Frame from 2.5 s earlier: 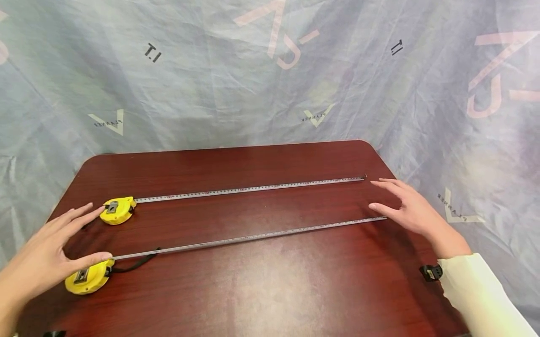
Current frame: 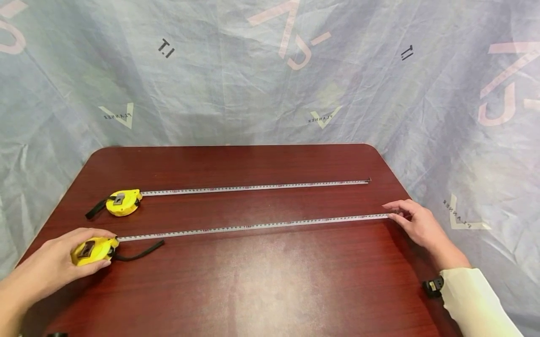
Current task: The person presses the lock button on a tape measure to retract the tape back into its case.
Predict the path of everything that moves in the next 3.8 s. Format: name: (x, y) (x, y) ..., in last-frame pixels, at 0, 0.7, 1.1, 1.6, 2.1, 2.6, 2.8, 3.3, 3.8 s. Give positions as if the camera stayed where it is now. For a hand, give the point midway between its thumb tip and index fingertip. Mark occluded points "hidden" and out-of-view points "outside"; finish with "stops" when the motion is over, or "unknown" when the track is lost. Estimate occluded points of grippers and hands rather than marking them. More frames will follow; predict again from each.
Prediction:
yellow tape measure: (94, 251) (90, 228) (91, 221) (90, 218) (91, 217) (91, 219) (90, 220) (89, 222) (93, 226)
left hand: (112, 251) (107, 238) (109, 232) (106, 233) (111, 230) (107, 217) (107, 221) (105, 223) (107, 226)
right hand: (388, 212) (402, 198) (405, 193) (408, 192) (407, 192) (409, 193) (409, 193) (410, 194) (404, 197)

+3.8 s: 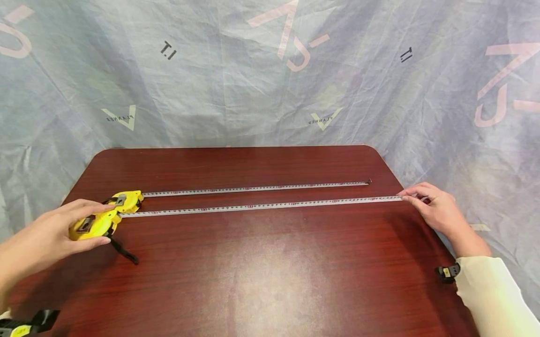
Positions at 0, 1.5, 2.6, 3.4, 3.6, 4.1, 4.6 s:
yellow tape measure: (94, 226) (110, 224) (129, 222) (143, 221) (146, 221) (155, 218) (164, 216)
left hand: (109, 226) (124, 226) (144, 224) (157, 224) (160, 223) (169, 219) (179, 217)
right hand: (404, 198) (386, 198) (362, 198) (345, 198) (341, 198) (329, 200) (316, 202)

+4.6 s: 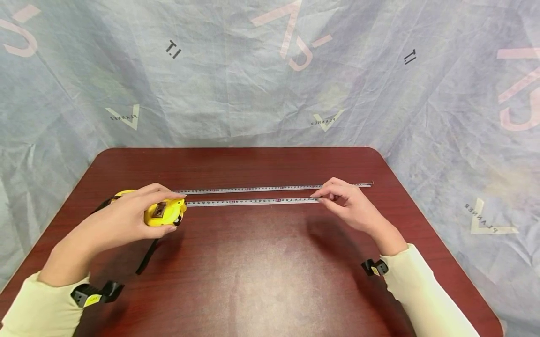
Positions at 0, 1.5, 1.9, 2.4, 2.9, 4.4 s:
yellow tape measure: (165, 213) (189, 204) (196, 203) (203, 202) (210, 203) (228, 205)
left hand: (180, 214) (201, 206) (208, 206) (216, 205) (222, 206) (239, 208)
right hand: (318, 200) (289, 196) (281, 195) (275, 193) (267, 194) (252, 197)

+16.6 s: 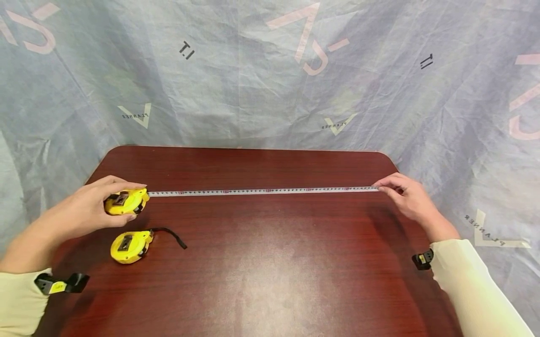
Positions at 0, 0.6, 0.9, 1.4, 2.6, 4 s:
yellow tape measure: (127, 201) (136, 203) (139, 204) (142, 205) (155, 202) (167, 199)
left hand: (138, 204) (147, 206) (149, 207) (154, 209) (168, 203) (178, 200)
right hand: (379, 188) (370, 188) (366, 189) (360, 191) (342, 189) (321, 190)

